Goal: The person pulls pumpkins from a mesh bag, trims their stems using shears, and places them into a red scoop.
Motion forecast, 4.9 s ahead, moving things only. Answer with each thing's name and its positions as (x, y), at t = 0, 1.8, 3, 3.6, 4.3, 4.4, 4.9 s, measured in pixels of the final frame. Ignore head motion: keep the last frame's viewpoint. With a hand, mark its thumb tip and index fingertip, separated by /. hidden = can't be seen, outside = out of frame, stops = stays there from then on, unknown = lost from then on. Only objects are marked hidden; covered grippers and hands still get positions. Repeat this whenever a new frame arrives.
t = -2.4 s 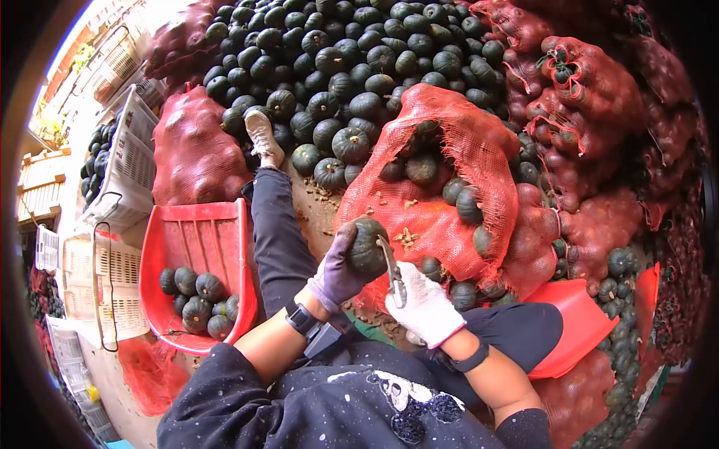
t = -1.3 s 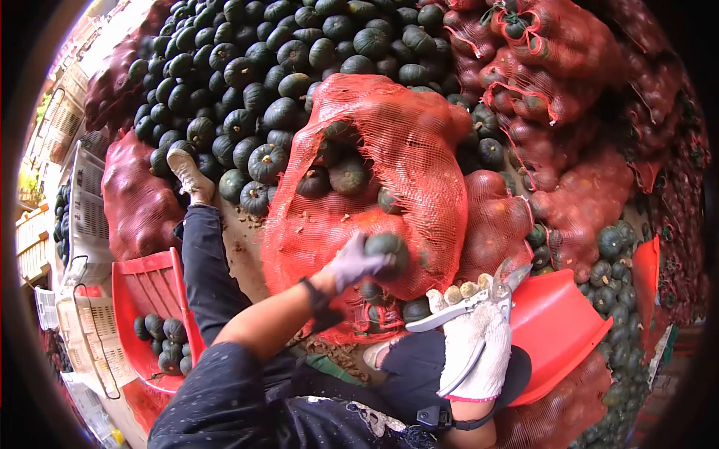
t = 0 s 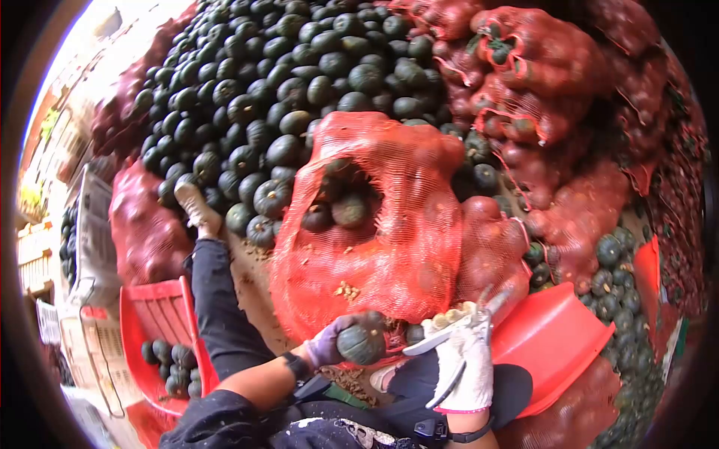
metal pruning shears: (472, 322) (451, 312) (479, 310) (423, 337) (437, 320) (436, 321) (399, 333)
torn red mesh bag: (376, 224) (389, 199) (383, 200) (379, 232) (379, 232) (379, 232) (379, 242)
dark green pumpkin: hidden hidden hidden (354, 259) (357, 241) (351, 252) (316, 265)
left hand: (350, 313)/(372, 315) (387, 219)/(384, 206) (397, 225)/(383, 211) (310, 261)/(305, 245) (364, 242)/(347, 232) (348, 250)/(341, 239) (291, 241)/(281, 234)
right hand: (457, 324)/(464, 310) (427, 326)/(426, 311) (449, 326)/(454, 319) (398, 333)/(410, 337) (407, 321)/(426, 316) (402, 323)/(419, 318) (363, 345)/(387, 325)

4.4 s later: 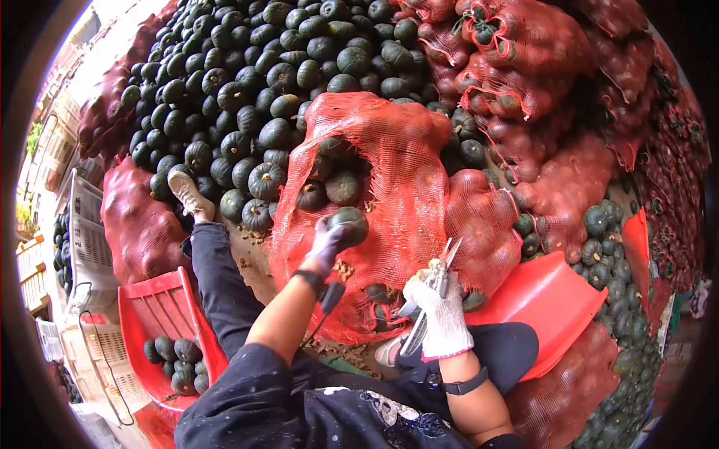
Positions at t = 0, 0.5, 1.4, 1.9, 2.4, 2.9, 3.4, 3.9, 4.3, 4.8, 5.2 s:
metal pruning shears: (438, 281) (404, 295) (394, 280) (318, 334) (439, 291) (426, 269) (360, 295) (423, 286) (417, 271) (426, 269) (383, 289)
dark green pumpkin: (347, 227) (313, 242) (265, 265) (294, 308) (158, 348) (166, 334) (166, 334) hidden hidden hidden hidden
dark green pumpkin: hidden (328, 155) (328, 155) (328, 155) (328, 155) (336, 155) (322, 267) (182, 311) hidden hidden hidden
blemished green pumpkin: hidden (306, 166) (306, 166) (306, 166) (306, 166) (306, 166) (306, 166) (306, 166) (306, 166) (296, 171) (218, 256)
left hand: (346, 223)/(337, 214) (288, 220)/(277, 215) (258, 242)/(253, 246) (245, 302)/(285, 290) (158, 333)/(145, 320) (339, 167)/(330, 135) (293, 247)/(331, 242) (183, 311)/(185, 287) (257, 195)/(259, 170) (291, 187)/(285, 161) (210, 273)/(216, 234)
right hand: (406, 285)/(422, 279) (371, 309)/(391, 289) (364, 299)/(385, 275) (333, 340)/(320, 315) (414, 296)/(437, 266) (395, 282)/(419, 256) (366, 310)/(369, 274) (385, 299)/(410, 265) (385, 292)/(410, 261) (396, 291)/(417, 258) (356, 298)/(376, 269)

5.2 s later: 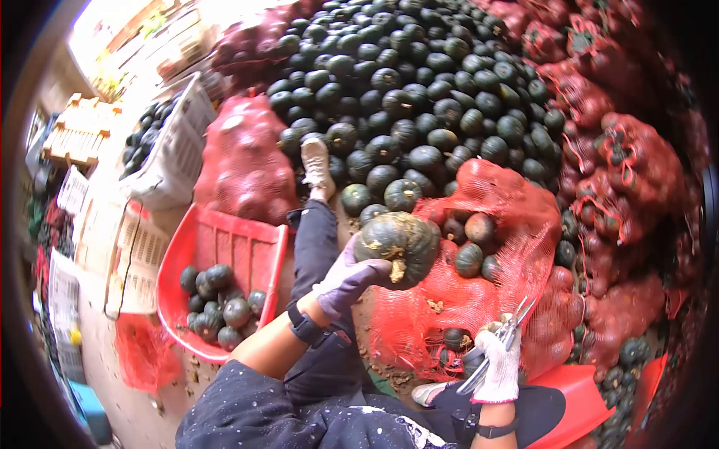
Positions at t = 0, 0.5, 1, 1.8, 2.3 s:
metal pruning shears: (504, 336) (478, 344) (521, 328) (480, 335) (424, 357)
blemished green pumpkin: (398, 249) (100, 241) hidden hidden hidden
dark green pumpkin: (469, 259) (469, 259) (469, 259) (447, 302) (396, 318)
left hand: (388, 262)/(396, 228) (103, 252)/(117, 247) (458, 231)/(454, 224) (439, 269)/(470, 285) (390, 298)/(416, 306)
right hand: (483, 335)/(502, 319) (467, 332)/(472, 323) (496, 328)/(516, 314) (474, 347)/(493, 323) (416, 367)/(418, 351)

